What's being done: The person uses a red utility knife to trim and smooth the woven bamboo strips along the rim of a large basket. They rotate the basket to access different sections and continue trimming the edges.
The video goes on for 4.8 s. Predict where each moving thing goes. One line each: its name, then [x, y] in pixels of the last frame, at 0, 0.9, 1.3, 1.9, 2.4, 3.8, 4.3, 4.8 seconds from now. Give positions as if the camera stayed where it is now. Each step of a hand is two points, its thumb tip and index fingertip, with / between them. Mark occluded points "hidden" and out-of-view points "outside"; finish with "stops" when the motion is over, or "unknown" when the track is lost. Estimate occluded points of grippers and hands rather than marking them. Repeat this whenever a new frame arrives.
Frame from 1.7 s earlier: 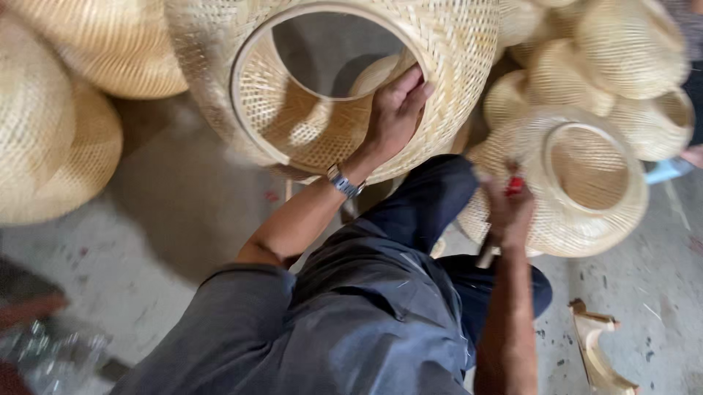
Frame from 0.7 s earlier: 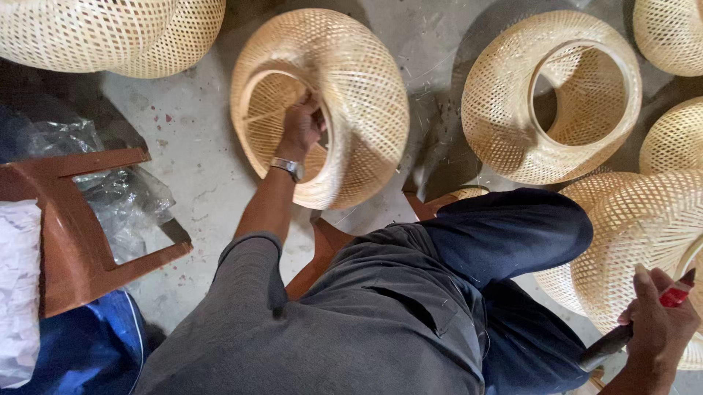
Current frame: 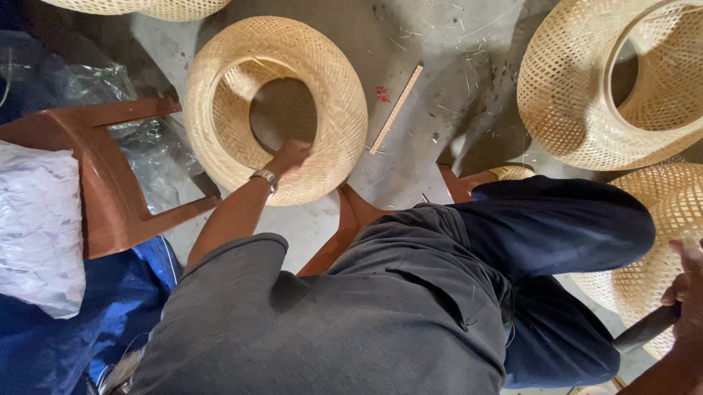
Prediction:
large woven bamboo basket: [276, 110] [265, 126] [316, 108] stops
large woven bamboo basket: [665, 252] [665, 252] [665, 252] [665, 252] [665, 252] [665, 252] outside outside
red utility knife with long dark handle: [665, 316] [633, 316] [609, 325] [590, 310] [588, 308] [564, 287] [575, 282] [578, 282]
left hand: [319, 146]/[316, 152] [275, 178]/[270, 165] [408, 86]/[409, 66] [559, 150]/[605, 140] [524, 149]/[560, 133] outside outside outside
right hand: [686, 255]/[686, 246] [655, 282]/[644, 277] [633, 306]/[633, 298] [615, 293]/[608, 283] [612, 291]/[604, 282] [592, 269]/[584, 259] [599, 263]/[589, 251] [607, 264]/[596, 252]

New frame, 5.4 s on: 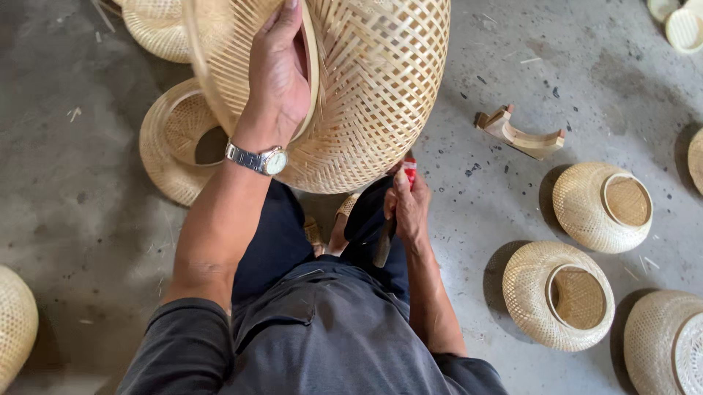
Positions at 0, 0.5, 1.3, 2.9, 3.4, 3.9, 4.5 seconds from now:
large woven bamboo basket: [319, 77] [194, 274] [215, 372] [205, 244] [194, 354] [191, 338] [166, 346]
red utility knife with long dark handle: [400, 197] [405, 208] [458, 181] [399, 218] [395, 225] [391, 225] [386, 213]
left hand: [288, 3]/outside [255, 84]/[278, 58] [279, 124]/[327, 82] unknown
right hand: [402, 169]/[391, 172] [390, 180]/[388, 175] [414, 176]/[459, 98] [368, 224]/[385, 143] [360, 237]/[387, 141] [358, 239]/[377, 145] [337, 209]/[372, 151]

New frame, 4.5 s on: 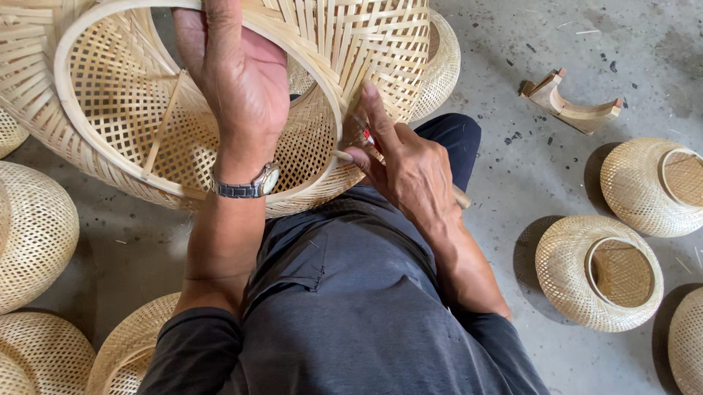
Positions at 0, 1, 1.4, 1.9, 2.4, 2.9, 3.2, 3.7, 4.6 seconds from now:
large woven bamboo basket: [211, 88] [210, 95] [208, 97] [210, 92] [219, 85] [220, 84] [218, 81] [215, 82] [224, 83]
red utility knife with long dark handle: [390, 154] [416, 137] [418, 135] [432, 124] [460, 113] [462, 118] [460, 108] [488, 107] [449, 118]
left hand: [213, 0]/outside [253, 14]/[265, 5] [264, 14]/[275, 13] [322, 42]/outside [342, 47]/[313, 7] [344, 46]/[313, 4] [341, 45]/[307, 1] [330, 42]/[307, 4] [337, 35]/[331, 3]
right hand: [343, 158]/[374, 87] [374, 128]/[391, 88] [375, 132]/[391, 99] [413, 119]/[431, 69] [409, 103]/[436, 30] [401, 97]/[403, 38] [435, 67]/[441, 25] [479, 69]/[492, 44] [393, 111]/[375, 74]

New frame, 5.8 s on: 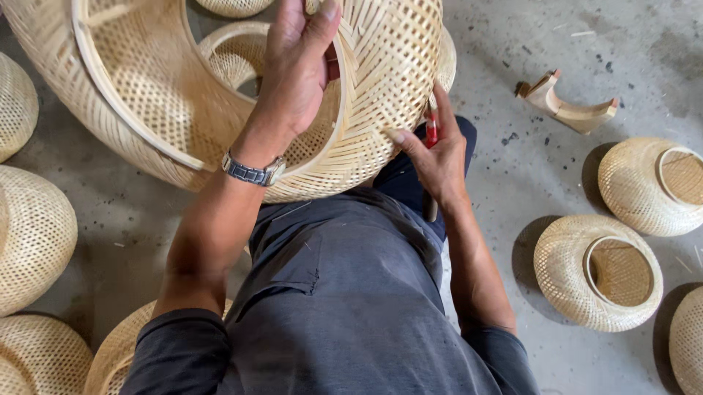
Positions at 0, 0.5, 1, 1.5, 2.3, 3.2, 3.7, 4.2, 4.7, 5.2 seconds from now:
large woven bamboo basket: [228, 71] [248, 85] [281, 94] [302, 105] [296, 107] stops
red utility knife with long dark handle: [432, 143] [434, 178] [469, 211] [469, 183] [466, 161] [468, 160] [470, 165] [474, 160] [460, 175] [469, 165]
left hand: [328, 16]/outside [375, 87]/[370, 42] [396, 94]/[406, 68] [412, 120]/[423, 90] [407, 118]/[417, 85] [409, 120]/[419, 86] [407, 117]/[417, 89] [406, 117]/[417, 86] [407, 121]/[419, 94] [407, 123]/[419, 92]
right hand: [393, 133]/[438, 81] [408, 161]/[438, 123] [478, 172]/[472, 159] [447, 174]/[460, 150] [427, 156]/[441, 116] [427, 146]/[433, 121] [429, 154]/[439, 129] [429, 152]/[435, 121] [432, 160]/[443, 137] [432, 154]/[444, 126]

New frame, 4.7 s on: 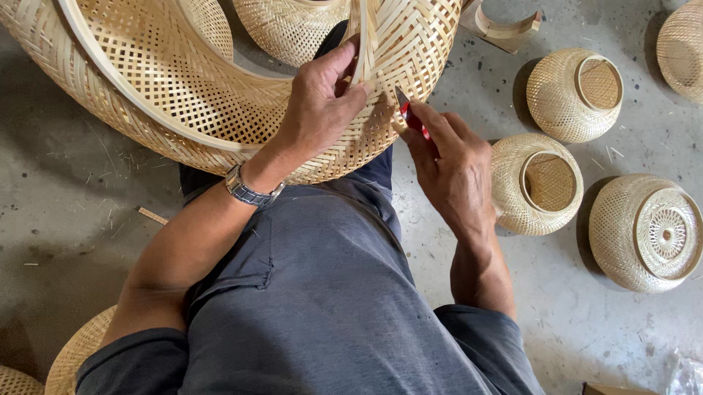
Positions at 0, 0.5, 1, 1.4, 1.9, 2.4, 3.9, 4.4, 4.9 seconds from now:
large woven bamboo basket: [228, 66] [229, 68] [229, 68] [231, 62] [231, 61] [225, 63] [220, 62] [221, 64] [211, 60]
red utility knife with long dark handle: [434, 143] [442, 131] [451, 131] [473, 127] [425, 119] [450, 128] [438, 123] [435, 121] [442, 130]
left hand: [369, 83]/[381, 49] [371, 85]/[382, 47] [370, 84]/[379, 42] [373, 86]/[385, 47] [371, 87]/[386, 43] [369, 83]/[378, 41] [368, 82]/[377, 32] [371, 86]/[379, 37] [364, 78]/[373, 23]
right hand: [402, 129]/[413, 101] [401, 121]/[414, 88] [402, 121]/[413, 84] [412, 119]/[421, 89] [386, 116]/[395, 83] [402, 118]/[411, 85] [396, 119]/[404, 81] [396, 112]/[403, 80] [397, 122]/[406, 88]

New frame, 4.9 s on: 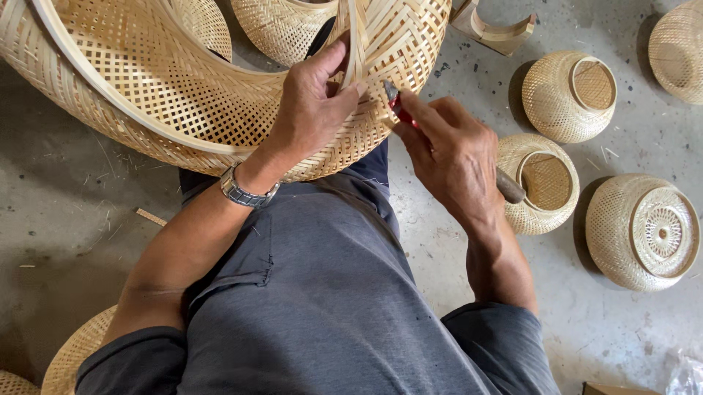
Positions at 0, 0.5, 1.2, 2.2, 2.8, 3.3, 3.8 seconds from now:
red utility knife with long dark handle: [437, 132] [435, 122] [425, 117] [418, 119] [422, 127] [441, 117] [461, 101]
left hand: [360, 82]/[369, 29] [359, 78]/[368, 31] [363, 61]/[357, 69] [353, 60]/[360, 69] [356, 66]/[357, 68] [355, 67]/[350, 77] [359, 66]/[358, 74]
right hand: [393, 125]/[401, 91] [393, 107]/[411, 69] [387, 99]/[392, 55] [371, 116]/[388, 79] [369, 116]/[387, 78] [393, 100]/[413, 70] [397, 84]/[412, 58]

